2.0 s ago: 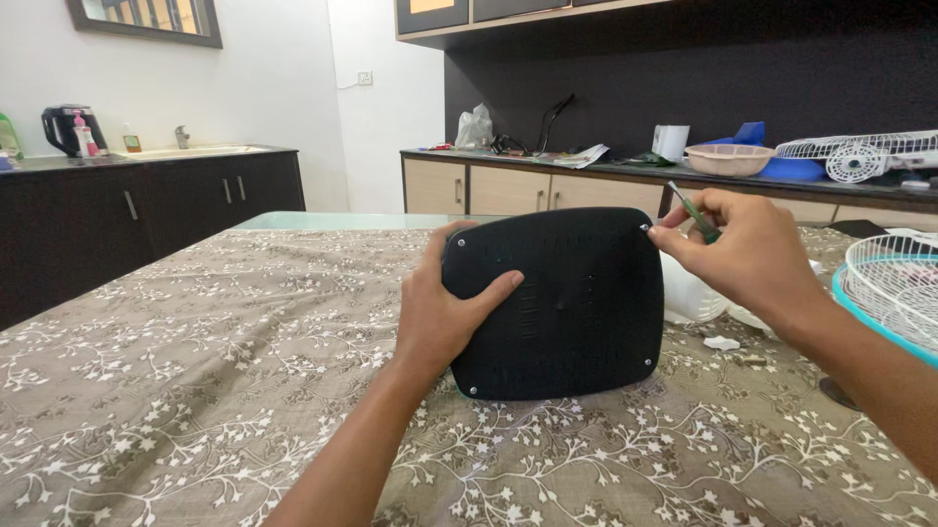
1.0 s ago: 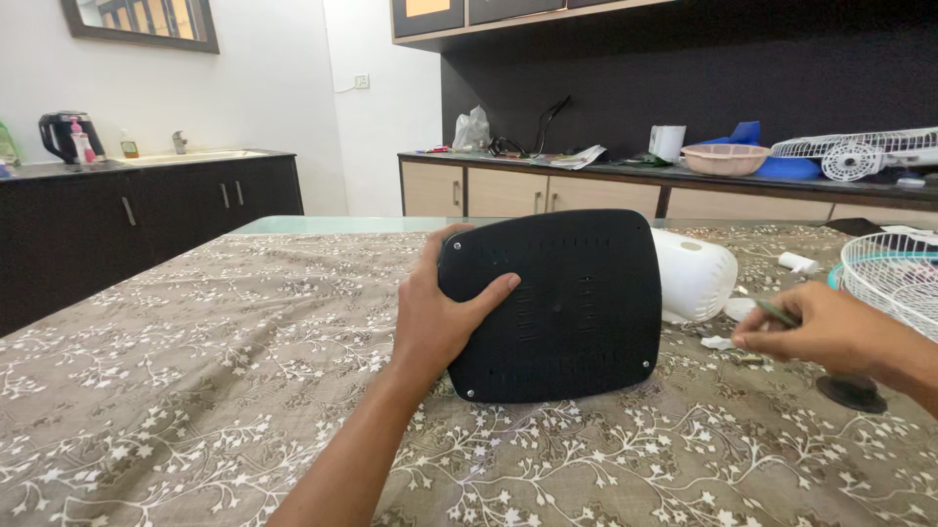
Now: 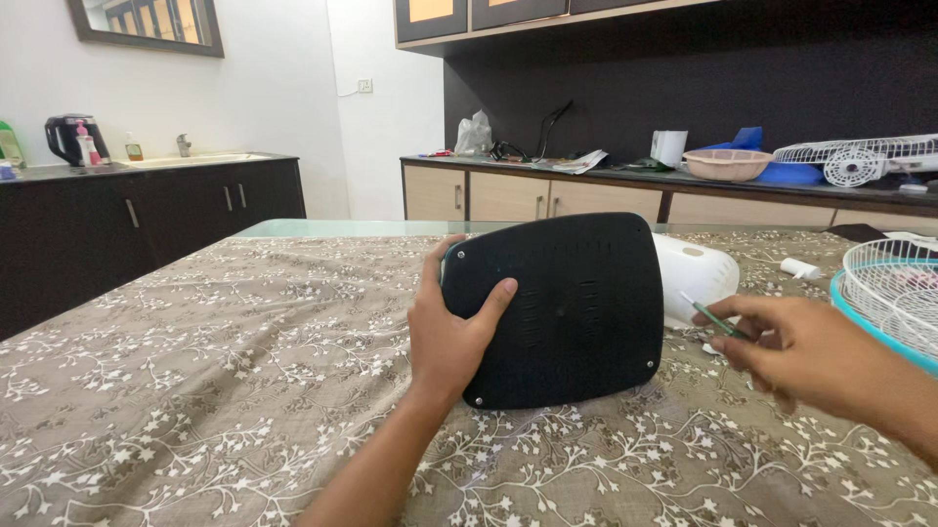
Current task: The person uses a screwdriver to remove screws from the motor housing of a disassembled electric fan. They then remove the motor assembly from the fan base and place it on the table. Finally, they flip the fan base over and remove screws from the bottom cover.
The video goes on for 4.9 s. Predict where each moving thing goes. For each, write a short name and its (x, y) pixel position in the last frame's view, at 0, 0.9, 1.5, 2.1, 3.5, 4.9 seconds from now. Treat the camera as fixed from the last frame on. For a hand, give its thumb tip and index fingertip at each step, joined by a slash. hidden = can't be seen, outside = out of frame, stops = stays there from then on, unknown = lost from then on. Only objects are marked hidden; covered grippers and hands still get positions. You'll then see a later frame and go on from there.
green-handled screwdriver: (720, 322) (704, 387) (708, 385) (690, 380) (707, 380) (710, 382)
left hand: (513, 284)/(464, 239) (519, 281)/(467, 265) (504, 270)/(472, 281) (515, 273)/(487, 299) stops
right hand: (733, 353)/(728, 343) (687, 401)/(708, 387) (695, 398)/(704, 378) (695, 387)/(695, 387) (676, 382)/(676, 364) (696, 379)/(706, 384)

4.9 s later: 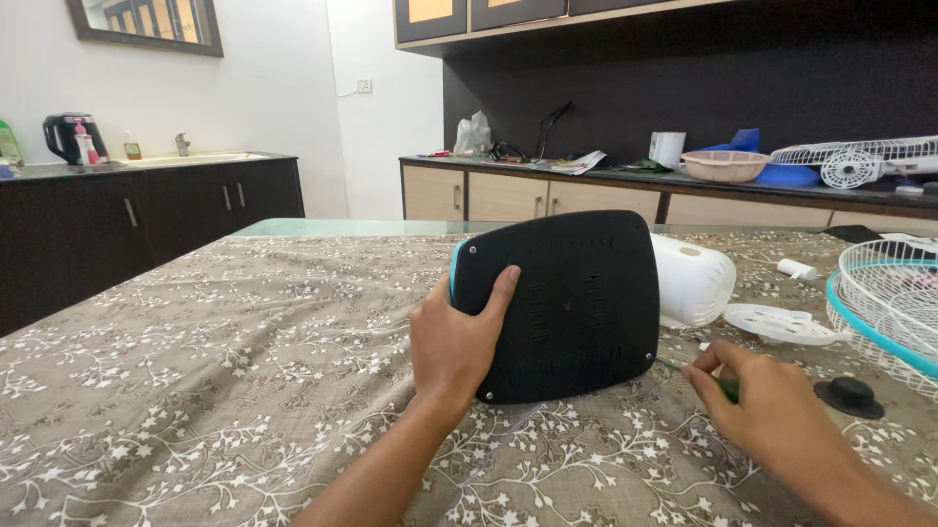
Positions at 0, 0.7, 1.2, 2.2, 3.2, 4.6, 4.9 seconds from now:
right hand: (692, 378)/(702, 382) (698, 357)/(712, 374) (680, 378)/(686, 364) (683, 377)/(672, 353) (696, 370)/(702, 381) (686, 376)/(690, 367) (687, 375)/(693, 373)

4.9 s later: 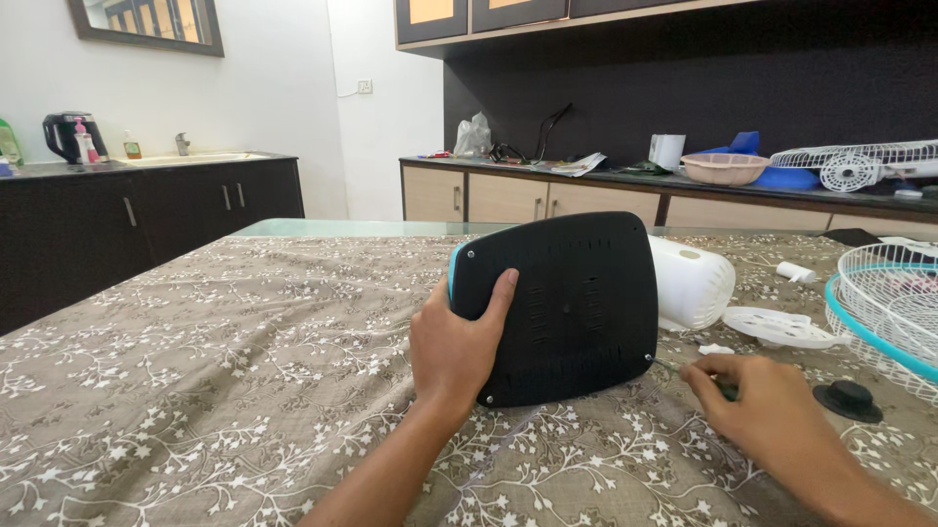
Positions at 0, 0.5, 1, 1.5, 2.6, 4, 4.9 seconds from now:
green-handled screwdriver: (709, 381) (702, 377) (706, 377) (707, 381) (674, 331) (729, 317) (799, 317)
right hand: (687, 377)/(694, 375) (696, 365)/(704, 379) (687, 389)/(687, 368) (695, 387)/(699, 381) (641, 359)/(660, 356) (683, 349)/(698, 342) (757, 335)/(782, 346)

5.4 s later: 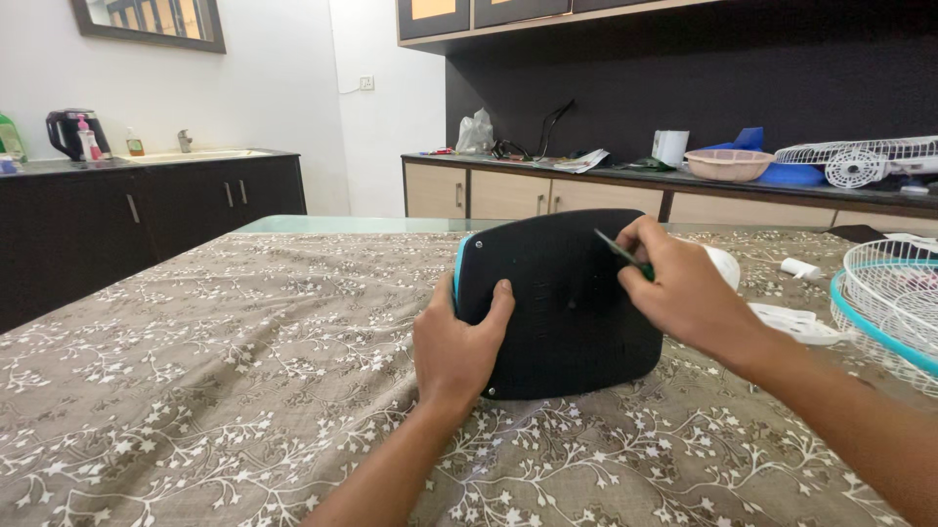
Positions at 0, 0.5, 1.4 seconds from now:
green-handled screwdriver: (627, 256) (588, 245) (533, 269)
left hand: (506, 284)/(479, 288) (502, 278)/(473, 277) (495, 274)/(461, 218)
right hand: (624, 272)/(625, 251) (591, 264)/(582, 225) (525, 274)/(525, 255)

